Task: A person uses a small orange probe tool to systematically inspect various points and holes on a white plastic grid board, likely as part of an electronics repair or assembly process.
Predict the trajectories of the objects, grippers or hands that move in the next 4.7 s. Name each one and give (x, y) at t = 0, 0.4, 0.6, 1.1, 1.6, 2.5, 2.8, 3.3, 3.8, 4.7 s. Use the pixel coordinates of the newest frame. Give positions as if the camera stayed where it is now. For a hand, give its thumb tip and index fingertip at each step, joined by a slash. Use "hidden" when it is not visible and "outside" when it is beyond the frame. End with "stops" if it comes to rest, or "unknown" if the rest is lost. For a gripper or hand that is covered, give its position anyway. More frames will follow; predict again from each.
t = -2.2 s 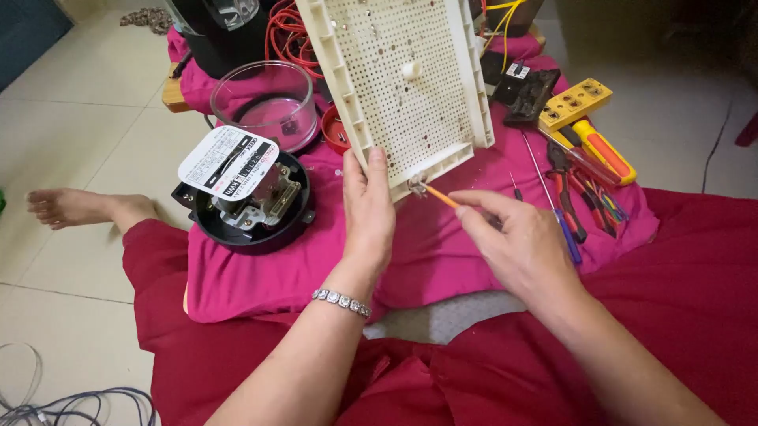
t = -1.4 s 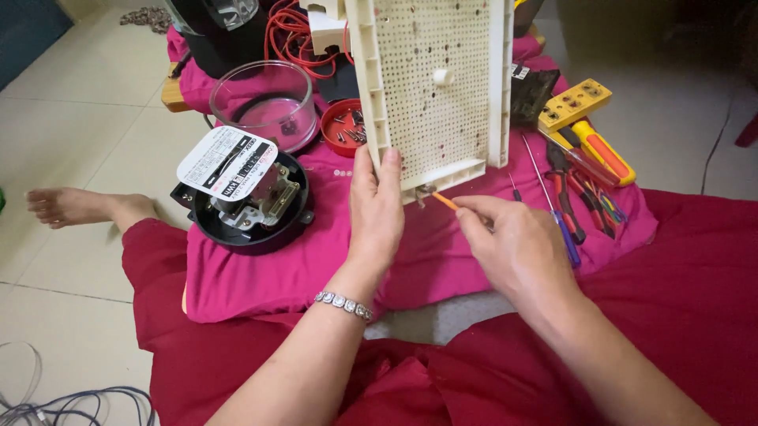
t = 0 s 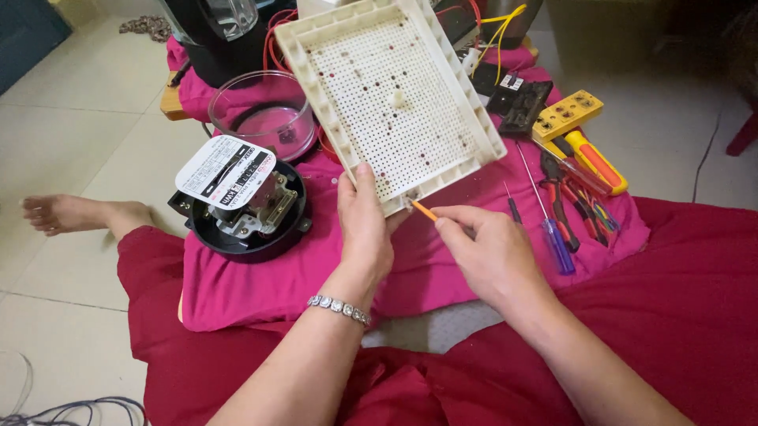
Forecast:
white perforated plastic board: (394, 102) (404, 99) (437, 96) (450, 100) (429, 99) (381, 111) (396, 108) (414, 102) (390, 91) (430, 97)
small orange probe tool: (434, 217) (444, 208) (445, 216) (446, 214) (451, 240) (455, 195) (465, 164) (453, 183) (463, 195) (455, 218)
small gray cleaning wad: (406, 201) (418, 198) (416, 206) (420, 207) (418, 224) (437, 228) (439, 191) (434, 196) (415, 186) (430, 201)
left hand: (360, 164)/(369, 166) (379, 161)/(381, 165) (397, 164)/(398, 161) (403, 169)/(403, 160) (384, 170)/(386, 164) (382, 176)/(359, 166) (392, 183)/(365, 165) (403, 184)/(379, 164) (377, 176)/(356, 156) (399, 184)/(381, 162)
right hand: (446, 227)/(433, 216) (453, 221)/(445, 210) (461, 224)/(452, 219) (457, 225)/(446, 219) (465, 246)/(455, 242) (449, 216)/(454, 215) (450, 185)/(460, 182) (441, 200)/(446, 197) (469, 206)/(463, 191) (467, 229)/(456, 218)

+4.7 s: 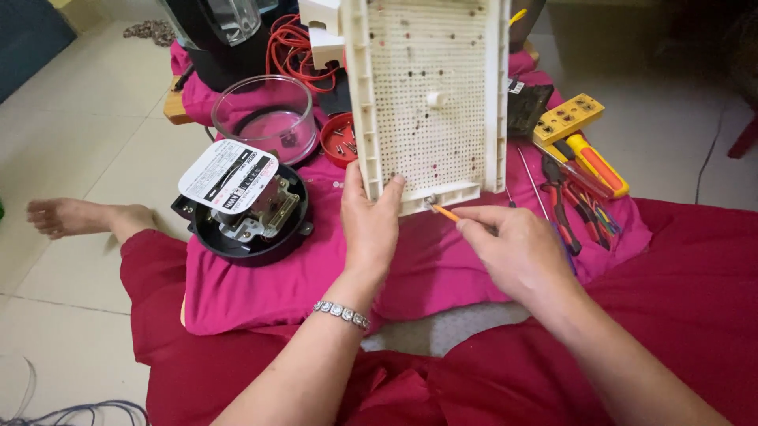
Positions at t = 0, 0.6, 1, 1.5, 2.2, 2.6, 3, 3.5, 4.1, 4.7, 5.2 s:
white perforated plastic board: (431, 98) (428, 110) (394, 108) (408, 101) (390, 108) (435, 105) (433, 106) (414, 108) (428, 108) (422, 119) (422, 116)
small orange probe tool: (456, 219) (452, 228) (458, 215) (455, 213) (445, 208) (446, 223) (443, 221) (439, 213) (433, 215) (464, 200) (457, 216)
small gray cleaning wad: (431, 202) (432, 212) (421, 201) (431, 200) (425, 198) (422, 210) (422, 211) (417, 194) (410, 200) (430, 180) (438, 204)
left hand: (400, 185)/(382, 163) (402, 190)/(385, 172) (379, 185)/(358, 170) (386, 182)/(366, 166) (380, 181)/(353, 167) (394, 183)/(379, 165) (393, 185)/(380, 165) (398, 181)/(381, 175) (402, 190)/(395, 184) (392, 185)/(388, 184) (405, 193)/(389, 183)
right hand: (468, 231)/(457, 219) (463, 241)/(455, 227) (470, 229)/(463, 216) (468, 228)/(458, 212) (456, 221)/(443, 210) (461, 230)/(449, 224) (455, 225)/(445, 220) (449, 212)/(444, 203) (442, 216)/(432, 206) (477, 208)/(465, 193) (466, 230)/(454, 218)

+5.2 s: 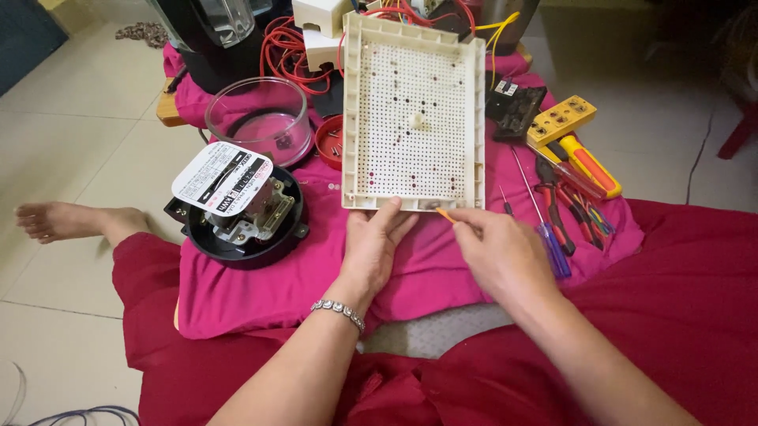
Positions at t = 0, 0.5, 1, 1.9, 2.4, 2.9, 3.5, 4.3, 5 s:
white perforated plastic board: (415, 118) (405, 118) (406, 116) (400, 126) (417, 118) (409, 123) (416, 119) (404, 120) (400, 128)
small orange probe tool: (450, 218) (431, 218) (425, 215) (432, 219) (432, 220) (451, 219) (435, 219) (467, 219) (483, 204)
small gray cleaning wad: (431, 206) (414, 207) (408, 205) (412, 207) (402, 208) (411, 207) (411, 211) (418, 191) (448, 233)
left hand: (398, 195)/(382, 185) (399, 195)/(383, 187) (398, 198)/(384, 188) (382, 187)/(382, 187) (385, 191)/(386, 187) (385, 188)/(384, 185) (389, 193)/(387, 188) (382, 192)/(378, 185) (382, 188)/(378, 185)
right hand: (459, 231)/(447, 220) (445, 233)/(430, 223) (438, 228)/(424, 217) (447, 227)/(433, 219) (450, 231)/(436, 219) (465, 230)/(450, 219) (449, 223)/(437, 220) (468, 212)/(450, 208) (492, 219)/(486, 204)

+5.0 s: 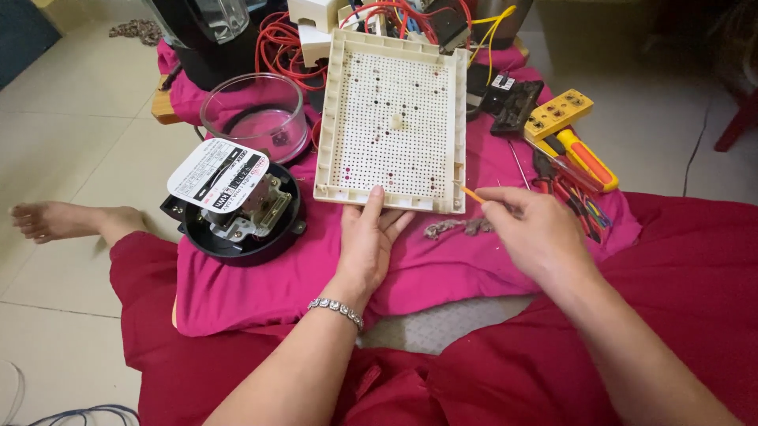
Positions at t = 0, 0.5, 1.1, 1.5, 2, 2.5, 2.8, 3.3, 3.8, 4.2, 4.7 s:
white perforated plastic board: (394, 122) (394, 111) (394, 112) (396, 112) (394, 109) (394, 111) (404, 107) stops
small orange probe tool: (477, 198) (452, 227) (437, 209) (445, 184) (463, 213) (449, 212) (443, 217) (445, 214) (444, 215) (439, 216) (446, 219)
small gray cleaning wad: (443, 227) (422, 219) (427, 229) (427, 203) (424, 203) stops
right hand: (486, 212)/(481, 197) (467, 237)/(456, 226) (436, 231)/(438, 222) (438, 206)/(445, 204) (459, 225)/(455, 210) (459, 224)/(446, 215) (458, 228)/(445, 222) (457, 227)/(445, 220) (455, 226)/(443, 221) (448, 222)/(443, 215) (461, 229)/(455, 219)

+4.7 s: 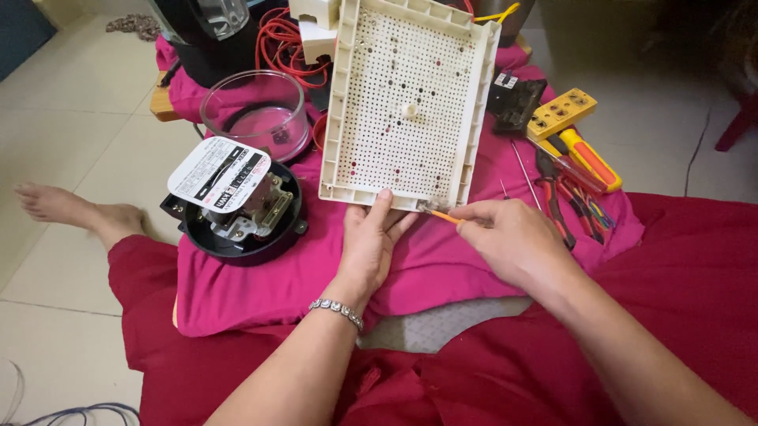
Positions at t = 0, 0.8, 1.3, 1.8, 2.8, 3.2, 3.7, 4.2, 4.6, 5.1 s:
white perforated plastic board: (407, 109) (418, 109) (407, 114) (408, 114) (458, 97) (418, 99) (412, 97) (420, 98) (420, 96) (398, 98)
small orange probe tool: (450, 219) (444, 219) (447, 217) (448, 208) (460, 204) (436, 213) (440, 208) (430, 213) (437, 213) (436, 226)
small gray cleaning wad: (426, 207) (430, 210) (430, 206) (429, 203) (437, 207) (418, 204) (423, 205) (411, 204) (419, 205) (409, 220)
left hand: (386, 186)/(381, 179) (392, 190)/(386, 181) (391, 190)/(383, 182) (391, 189)/(382, 183) (417, 165)/(402, 150) (383, 176)/(368, 163) (380, 174)/(365, 160) (381, 182)/(365, 165) (382, 183)/(366, 164) (370, 179)/(357, 166)
right hand: (465, 230)/(459, 219) (455, 231)/(450, 223) (457, 231)/(447, 219) (466, 219)/(450, 210) (474, 217)/(458, 202) (448, 219)/(440, 210) (452, 225)/(440, 211) (441, 216)/(432, 208) (445, 231)/(438, 216) (449, 234)/(440, 221)

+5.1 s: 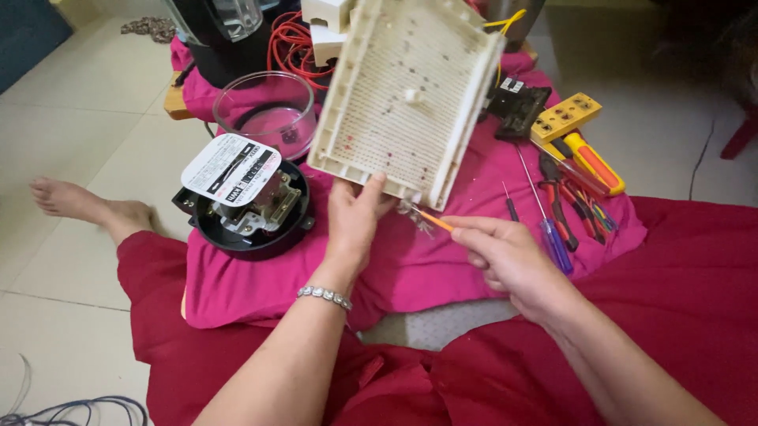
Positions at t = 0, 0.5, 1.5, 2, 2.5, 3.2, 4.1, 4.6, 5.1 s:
white perforated plastic board: (406, 97) (368, 90) (402, 118) (397, 118) (402, 119) (448, 155) (439, 151) stops
small orange probe tool: (442, 224) (479, 198) (510, 156) (473, 200) (467, 213) (466, 201) (461, 228) (438, 234) (435, 245)
small gray cleaning wad: (415, 217) (443, 179) (477, 131) (440, 185) (438, 195) (431, 173) (415, 207) (405, 210) (397, 234)
left hand: (377, 177)/(364, 163) (352, 149)/(347, 151) (367, 188)/(374, 184) (345, 164)/(353, 168) (376, 176)/(358, 177) (391, 177)/(386, 174) (361, 185)/(391, 182) (361, 182)/(375, 182) (366, 178)/(376, 177)
right hand: (454, 231)/(445, 218) (494, 213)/(484, 195) (527, 176)/(511, 160) (494, 217)/(478, 211) (474, 227)/(470, 218) (473, 219)/(465, 204) (474, 248)/(466, 224) (447, 248)/(435, 231) (444, 260)/(433, 243)

